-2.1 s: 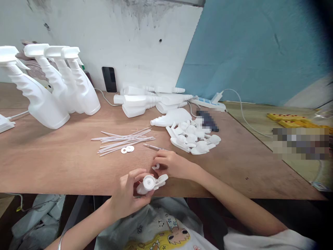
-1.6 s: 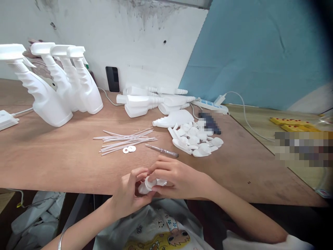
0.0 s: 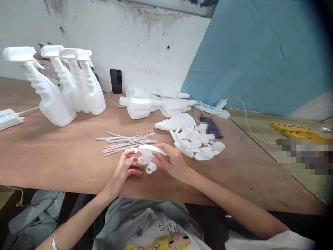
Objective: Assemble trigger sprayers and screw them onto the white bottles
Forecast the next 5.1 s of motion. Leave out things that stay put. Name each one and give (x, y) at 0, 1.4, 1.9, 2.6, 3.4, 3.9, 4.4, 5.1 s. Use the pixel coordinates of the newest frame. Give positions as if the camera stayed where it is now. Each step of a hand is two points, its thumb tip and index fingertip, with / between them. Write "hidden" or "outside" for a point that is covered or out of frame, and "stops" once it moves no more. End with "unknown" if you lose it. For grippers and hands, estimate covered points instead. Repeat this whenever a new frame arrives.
white trigger sprayer head: (149, 152) (152, 153) (156, 150) (151, 152) (137, 152) (139, 154) (143, 156) (142, 156)
clear-handled screwdriver: hidden hidden hidden (166, 149) (171, 149) (167, 155) (179, 150) (176, 148)
white ring gasket: hidden hidden hidden hidden (137, 148) (142, 152) (145, 154) (145, 154)
left hand: (133, 157)/(135, 152) (141, 166)/(141, 165) (147, 161)/(147, 155) (147, 155)/(144, 145) (139, 153)/(136, 142) (142, 156)/(143, 146) (145, 157)/(147, 148) (144, 156)/(146, 148)
right hand: (154, 153)/(151, 150) (155, 153)/(154, 151) (159, 142)/(157, 156) (162, 146)/(160, 152) (165, 154)/(168, 154) (165, 160)/(163, 167) (167, 153)/(171, 160) (166, 152)/(169, 154)

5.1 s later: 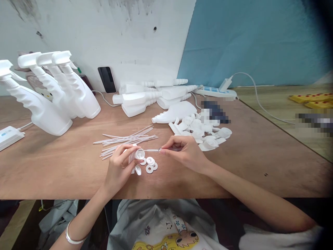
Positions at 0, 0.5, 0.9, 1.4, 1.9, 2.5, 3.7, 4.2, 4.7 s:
white trigger sprayer head: (137, 157) (137, 155) (137, 163) (137, 166) (137, 166) (137, 164) (130, 159) (146, 171) (157, 177)
clear-handled screwdriver: (163, 149) (172, 145) (180, 144) (174, 167) (175, 160) (173, 148) (175, 138) (163, 141) (168, 143)
white ring gasket: (140, 154) (136, 153) (137, 162) (136, 163) (136, 163) (137, 162) hidden hidden hidden
left hand: (139, 156)/(141, 147) (141, 157)/(134, 149) (142, 159)/(141, 158) (142, 162)/(139, 163) (141, 161)/(140, 162) (140, 160)/(140, 162) (138, 156)/(136, 154) (151, 175)/(144, 165) (157, 180)/(154, 173)
right hand: (161, 150)/(165, 151) (168, 147)/(169, 146) (183, 138)/(178, 143) (166, 179)/(163, 177) (165, 166)/(164, 166) (166, 146)/(165, 150) (173, 138)/(172, 137) (161, 150)/(158, 151) (151, 159)/(151, 160)

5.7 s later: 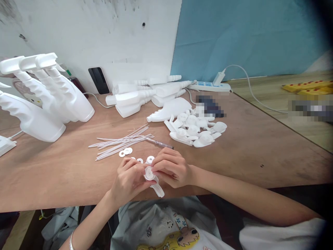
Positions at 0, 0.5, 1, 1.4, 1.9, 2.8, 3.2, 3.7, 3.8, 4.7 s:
white trigger sprayer head: (151, 178) (152, 178) (152, 178) (152, 178) (147, 169) (146, 167) (147, 167) (151, 166) (150, 166) (148, 163)
left hand: (155, 181)/(150, 171) (155, 181)/(150, 176) (155, 180)/(149, 178) (154, 179)/(148, 178) (149, 169)/(143, 170) (148, 170)/(149, 167) (148, 171)/(149, 169) (147, 172)/(152, 167) (146, 173)/(151, 169) (145, 168)/(151, 168)
right hand: (156, 172)/(154, 173) (159, 175)/(154, 174) (160, 172)/(151, 175) (157, 172)/(150, 175) (151, 188)/(147, 166) (153, 170)/(147, 167) (152, 170)/(150, 169) (152, 170)/(149, 161) (152, 171)/(148, 162) (152, 167)/(146, 161)

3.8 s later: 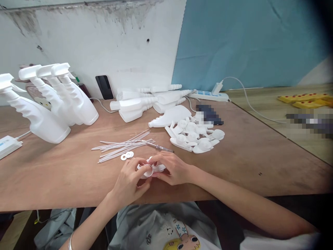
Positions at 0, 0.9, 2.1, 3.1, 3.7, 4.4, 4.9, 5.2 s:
white trigger sprayer head: (151, 169) (149, 167) (148, 164) stops
thin white dip tube: hidden hidden hidden (116, 98) (124, 117) (124, 117) (127, 117) (129, 118)
left hand: (147, 176)/(152, 173) (146, 172)/(152, 171) (133, 157)/(135, 147) (130, 145)/(124, 144) (145, 148)/(139, 149) (145, 151)/(140, 150) (146, 153)/(140, 152) (147, 154)/(142, 155)
right hand: (152, 174)/(149, 165) (153, 170)/(147, 164) (153, 166)/(148, 158) (153, 167)/(147, 159) (151, 172)/(145, 158) stops

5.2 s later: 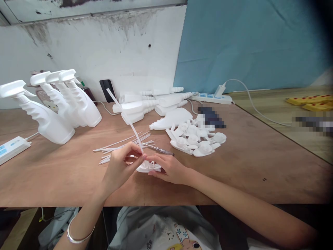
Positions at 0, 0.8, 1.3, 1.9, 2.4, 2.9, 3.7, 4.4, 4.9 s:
white trigger sprayer head: (147, 166) (147, 166) (148, 167) (149, 168) (150, 168) (164, 141) (203, 109) (224, 108) (221, 111)
thin white dip tube: (129, 121) (125, 121) (119, 130) (102, 151) (101, 151) (111, 129) (154, 71) (174, 103) (170, 105)
white plastic bottle: (136, 107) (136, 107) (136, 107) (136, 107) (136, 107) (136, 107) (136, 108) (104, 117) (109, 125)
left hand: (146, 156)/(141, 157) (144, 155)/(140, 154) (146, 159)/(142, 160) (140, 160)/(142, 168) (141, 161)/(143, 170) (144, 149)/(143, 129) (127, 119)/(129, 108) (80, 116)/(89, 117) (88, 124)/(94, 123)
right hand: (150, 173)/(145, 161) (150, 174)/(144, 162) (149, 174)/(144, 162) (150, 173)/(145, 164) (150, 173)/(144, 164) (165, 145)/(168, 141) (206, 112)/(207, 113) (232, 104)/(227, 109) (229, 108)/(225, 113)

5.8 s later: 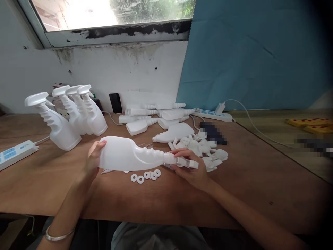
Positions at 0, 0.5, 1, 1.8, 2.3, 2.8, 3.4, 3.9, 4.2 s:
white trigger sprayer head: (182, 162) (177, 179) (179, 169) (181, 167) (178, 184) (177, 173) (171, 171) (172, 177) (170, 178)
white plastic bottle: (129, 156) (126, 160) (124, 152) (127, 149) (126, 157) (122, 164) (122, 161) (117, 158) (120, 153)
left hand: (106, 140)/(108, 144) (105, 141)/(99, 148) (96, 145)/(96, 136) (96, 151)/(87, 137) (99, 140)/(94, 147) (99, 169)/(105, 141) (105, 161)/(102, 146) (96, 152)/(90, 159) (106, 153)/(110, 149)
right hand: (173, 165)/(175, 157) (170, 176)/(168, 174) (168, 170)/(173, 160) (169, 168)/(175, 162) (169, 179)/(168, 180) (166, 178)/(168, 170) (166, 168)/(167, 155) (170, 158)/(166, 159) (169, 160)/(164, 160)

